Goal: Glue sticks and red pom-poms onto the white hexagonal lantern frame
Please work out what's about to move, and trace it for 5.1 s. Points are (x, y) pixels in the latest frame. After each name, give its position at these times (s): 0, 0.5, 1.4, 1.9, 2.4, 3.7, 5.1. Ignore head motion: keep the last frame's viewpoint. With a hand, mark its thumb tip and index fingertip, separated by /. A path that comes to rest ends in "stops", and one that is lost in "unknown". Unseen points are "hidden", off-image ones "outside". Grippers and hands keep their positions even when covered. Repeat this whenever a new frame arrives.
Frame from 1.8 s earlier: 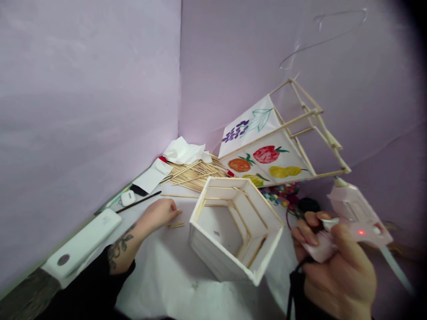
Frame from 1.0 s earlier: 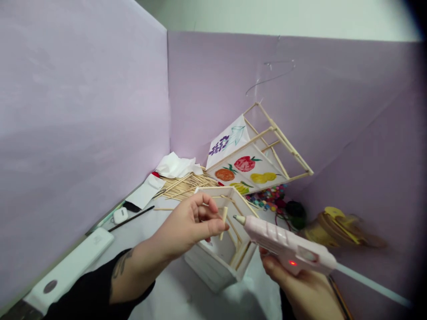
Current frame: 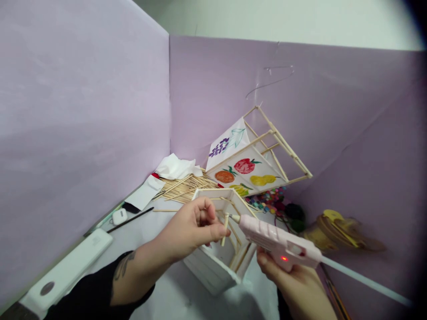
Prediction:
pink hot glue gun: (279, 243) (279, 237) (270, 246) (268, 244) (313, 243) hidden (315, 238)
white hexagonal lantern frame: (220, 246) (220, 246) (220, 246) (220, 246) (220, 246) (220, 246) (219, 230)
short wooden stick: (225, 229) (221, 217) (219, 209) (219, 208) (216, 191) hidden hidden
left hand: (232, 230)/(213, 219) (228, 217)/(206, 210) (224, 208)/(202, 205) (224, 207)/(201, 204) (219, 194)/(205, 185) (206, 199)/(203, 197) (202, 192)/(201, 196)
right hand: (255, 250)/(249, 238) (256, 245)/(250, 235) (247, 254)/(245, 249) (248, 251)/(243, 247) (279, 246)/(280, 249) unknown

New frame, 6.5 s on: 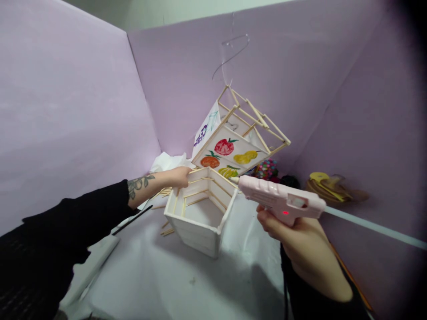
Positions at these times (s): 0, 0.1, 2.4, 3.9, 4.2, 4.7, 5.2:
pink hot glue gun: (282, 199) (281, 199) (278, 200) (312, 188) (280, 177) (290, 176) (269, 202)
short wooden stick: hidden hidden hidden (163, 221) (165, 217) (169, 208) (175, 195)
left hand: (184, 187)/(193, 180) (190, 188)/(194, 180) (188, 184)/(193, 173) (165, 201)/(169, 203) (168, 220)/(169, 218) (159, 204)/(160, 210) (178, 192)/(177, 190)
right hand: (256, 208)/(253, 199) (256, 208)/(253, 200) (253, 210)/(256, 212) (277, 199)/(278, 192) (263, 182)/(263, 179) (274, 182)/(271, 186) (245, 215)/(245, 206)

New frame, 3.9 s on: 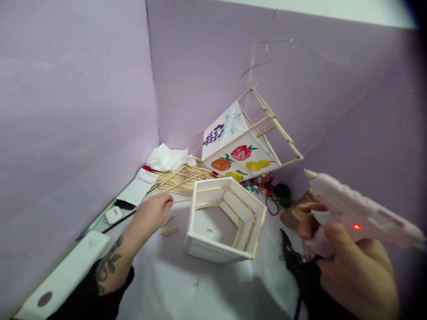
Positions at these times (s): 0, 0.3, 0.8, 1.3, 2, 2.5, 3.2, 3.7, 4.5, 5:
pink hot glue gun: (357, 213) (310, 193) (316, 194) (300, 218) (267, 226) (264, 224) (264, 222) (265, 232) (259, 231) (258, 230)
short wooden stick: (167, 221) (173, 219) (185, 212) (204, 202) (217, 207) (218, 210) (218, 211) (211, 201) stops
left hand: (171, 201)/(173, 203) (169, 219)/(169, 217) (161, 202)/(161, 208) (211, 200)/(203, 195) (220, 209)/(214, 200) (221, 211)/(212, 205) (219, 211)/(204, 207) (217, 199)/(195, 195) (215, 198)/(193, 195) (213, 199)/(192, 196)
right hand: (316, 219)/(310, 209) (292, 196)/(287, 192) (301, 197)/(293, 199) (277, 229)/(270, 218) (250, 231)/(249, 230) (249, 228)/(253, 234) (249, 227)/(257, 236) (250, 234)/(253, 242) (247, 233)/(254, 245) (246, 234)/(256, 245)

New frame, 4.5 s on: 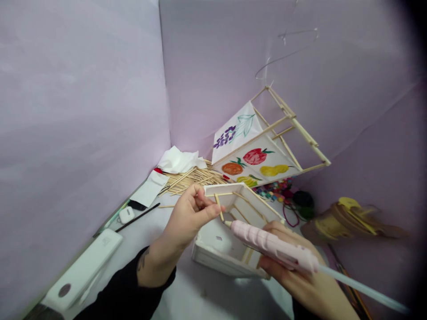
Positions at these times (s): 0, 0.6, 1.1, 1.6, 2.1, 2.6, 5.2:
pink hot glue gun: (275, 248) (274, 246) (336, 245) outside (290, 212) (342, 316) (389, 233)
white hexagonal lantern frame: (232, 234) (232, 234) (232, 234) (232, 234) (233, 233) (236, 245) (233, 242)
short wooden stick: (219, 207) (218, 208) (213, 197) (227, 187) hidden hidden hidden
left hand: (224, 207)/(201, 201) (223, 207)/(200, 202) (220, 197)/(197, 194) (222, 196)/(224, 187) (215, 209)/(215, 195) (219, 200)/(220, 191) (218, 185)/(216, 187)

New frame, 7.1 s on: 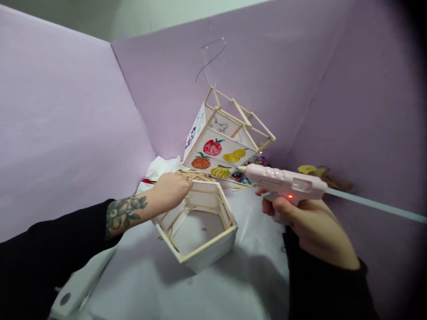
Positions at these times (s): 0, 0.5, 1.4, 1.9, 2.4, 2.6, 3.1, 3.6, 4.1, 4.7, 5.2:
pink hot glue gun: (286, 185) (289, 185) (296, 183) (254, 194) (253, 194) (257, 191) (256, 195) (255, 194) (264, 187) (263, 189) (262, 190)
short wooden stick: hidden hidden (188, 195) (197, 188) (205, 192) (203, 187) (207, 193) (206, 194) hidden hidden hidden
left hand: (182, 188)/(183, 193) (185, 201)/(185, 209) (186, 195)/(185, 198) (204, 187)/(197, 194) (210, 189)/(208, 198) (209, 186)/(205, 196) (212, 192)/(211, 201) (212, 192)/(211, 201) (188, 190)/(185, 195) (184, 190)/(180, 194) (180, 189)/(179, 196)
right hand: (266, 197)/(265, 203) (270, 198)/(269, 206) (276, 195)/(271, 199) (241, 204)/(237, 187) (240, 206)/(235, 187) (243, 204)/(238, 185) (240, 206)/(237, 194) (241, 205)/(237, 193) (248, 197)/(246, 191) (250, 201)/(245, 186) (247, 202)/(241, 186)

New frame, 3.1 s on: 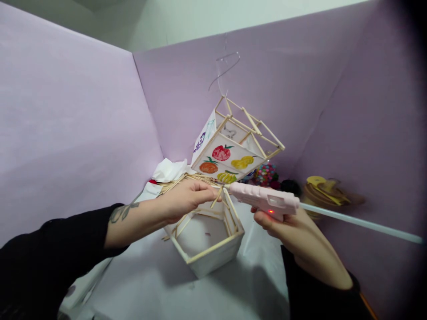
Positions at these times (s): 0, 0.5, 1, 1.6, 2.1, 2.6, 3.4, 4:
pink hot glue gun: (266, 201) (265, 200) (274, 194) stops
left hand: (222, 195)/(220, 205) (222, 195)/(220, 204) (196, 192)/(193, 198) (191, 192)/(187, 196) (187, 191)/(186, 198) stops
right hand: (249, 211)/(246, 199) (250, 210)/(246, 198) (257, 202)/(255, 197) (260, 206)/(254, 192) stops

